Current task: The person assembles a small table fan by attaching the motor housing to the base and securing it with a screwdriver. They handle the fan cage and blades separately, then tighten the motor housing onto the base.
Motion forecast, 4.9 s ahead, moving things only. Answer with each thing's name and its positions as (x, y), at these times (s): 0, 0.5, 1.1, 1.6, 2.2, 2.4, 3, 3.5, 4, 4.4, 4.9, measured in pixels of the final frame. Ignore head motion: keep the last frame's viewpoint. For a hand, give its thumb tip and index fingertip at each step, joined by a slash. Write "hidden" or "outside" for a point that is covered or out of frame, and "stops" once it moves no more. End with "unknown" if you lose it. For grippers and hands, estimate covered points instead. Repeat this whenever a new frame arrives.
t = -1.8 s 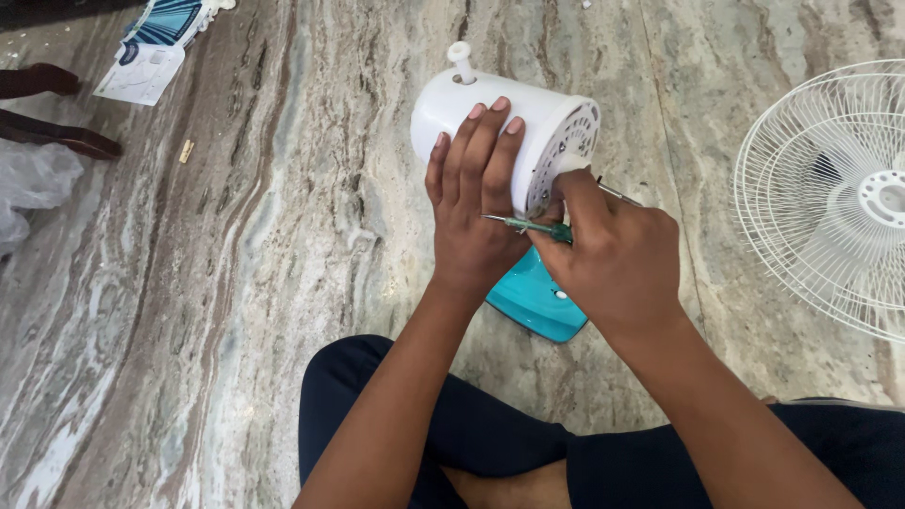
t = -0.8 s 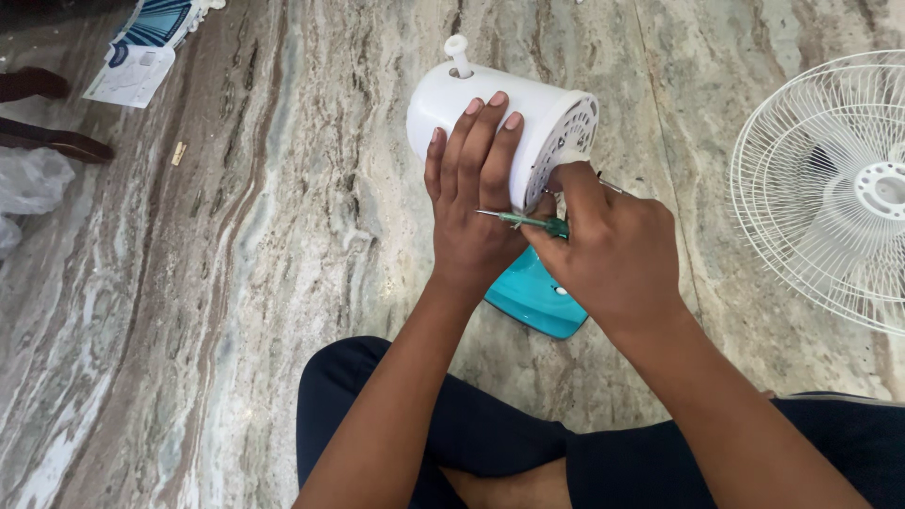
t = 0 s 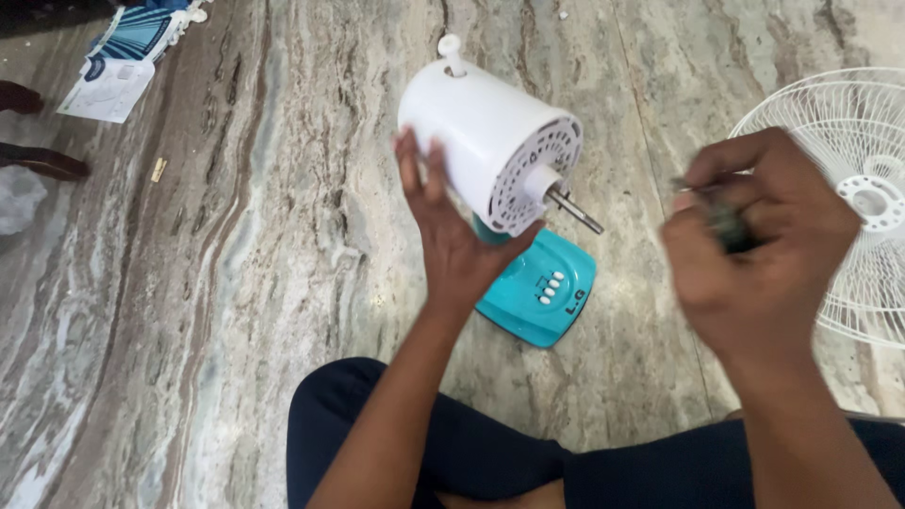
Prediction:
table fan body with white motor housing and teal base: (506, 177) (503, 188) (548, 229) (565, 240) (563, 240) (566, 237) (565, 228) (571, 213) (555, 210) stops
green-handled screwdriver: (725, 221) (754, 180) (630, 265) (631, 260) (607, 258) (599, 259) (651, 247) (672, 234) (657, 243) (664, 243) (675, 240)
left hand: (543, 225)/(427, 146) (535, 237)/(511, 203) (585, 329)/(570, 308) (586, 338)/(575, 300) (586, 334)/(577, 300) (587, 336)/(579, 296) (578, 322)/(573, 277) (568, 309)/(558, 246) (549, 313)/(544, 244) (548, 315)/(548, 236) (547, 309)/(545, 226)
right hand: (694, 197)/(698, 186) (701, 183)/(692, 189) (600, 245)/(594, 240) (581, 238)/(584, 213) (582, 244)/(567, 206) (600, 252)/(567, 208) (587, 231)/(601, 228) (606, 239)/(630, 236) (592, 235)/(608, 241) (603, 236)/(619, 240) (604, 229)/(623, 247)

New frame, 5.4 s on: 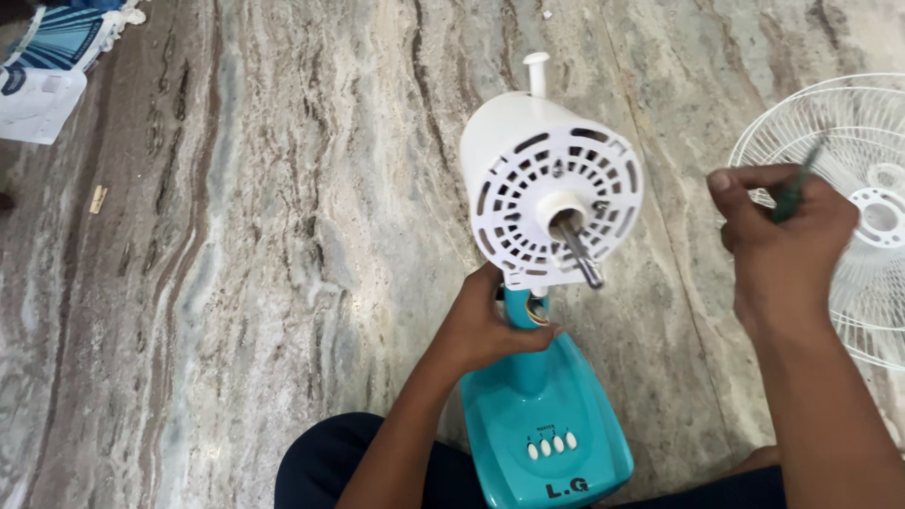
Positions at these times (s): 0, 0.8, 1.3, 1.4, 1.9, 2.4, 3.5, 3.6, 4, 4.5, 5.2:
table fan body with white motor housing and teal base: (547, 233) (556, 236) (589, 242) (589, 241) (534, 245) (545, 240) (526, 247) stops
green-handled screwdriver: (796, 185) (699, 208) (724, 134) (724, 131) (666, 140) (671, 149) (682, 270) (669, 273) (670, 277) (662, 269) (617, 225)
left hand: (553, 333)/(539, 274) (553, 336)/(543, 272) (567, 365)/(561, 260) (569, 361)/(558, 262) (454, 314)/(417, 124) (506, 259)/(476, 135) (490, 251)/(457, 134) (493, 253)/(457, 134) (495, 253)/(459, 136) (499, 256)/(460, 138) (507, 255)/(456, 140)
right hand: (720, 192)/(727, 197) (671, 196)/(673, 194) (703, 138)/(632, 129) (706, 136)/(631, 135) (647, 150)/(583, 149) (650, 156)/(592, 133) (662, 270)/(668, 235) (650, 283)/(655, 244) (651, 281)/(661, 246) (653, 286)/(654, 247) (644, 277)/(659, 255)

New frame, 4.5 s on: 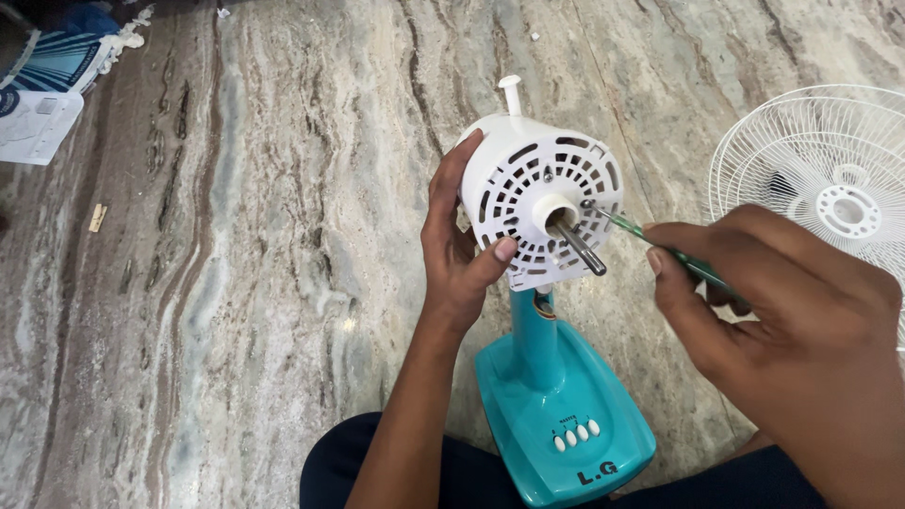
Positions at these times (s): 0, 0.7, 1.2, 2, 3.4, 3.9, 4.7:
green-handled screwdriver: (669, 250) (623, 217) (635, 227) (639, 220) (640, 223) (679, 235) (655, 214)
left hand: (515, 245)/(474, 139) (522, 245)/(471, 141) (530, 248)/(480, 146) (536, 250)/(478, 147) (543, 249)/(483, 143) (550, 250)/(487, 148) (551, 255)/(490, 146)
right hand: (660, 267)/(660, 231) (649, 264)/(662, 243) (659, 274)/(673, 246) (669, 280)/(694, 253) (695, 268)/(669, 216) (676, 255)/(690, 252) (659, 242)/(651, 196)

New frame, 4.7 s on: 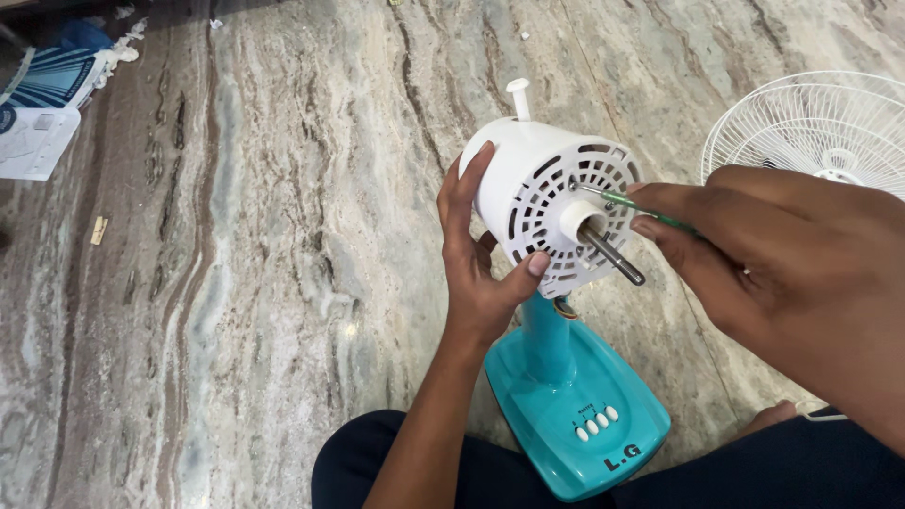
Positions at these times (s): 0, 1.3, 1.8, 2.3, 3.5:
green-handled screwdriver: (648, 211) (675, 222) (709, 228) hidden hidden
left hand: (549, 254)/(484, 150) (556, 259)/(490, 160) (557, 259)/(492, 152) (545, 246)/(495, 149) (531, 244)/(483, 150)
right hand: (653, 237)/(643, 194) (648, 222)/(655, 210) (674, 232)/(667, 222) (646, 245)/(634, 252) (636, 232)/(639, 234)

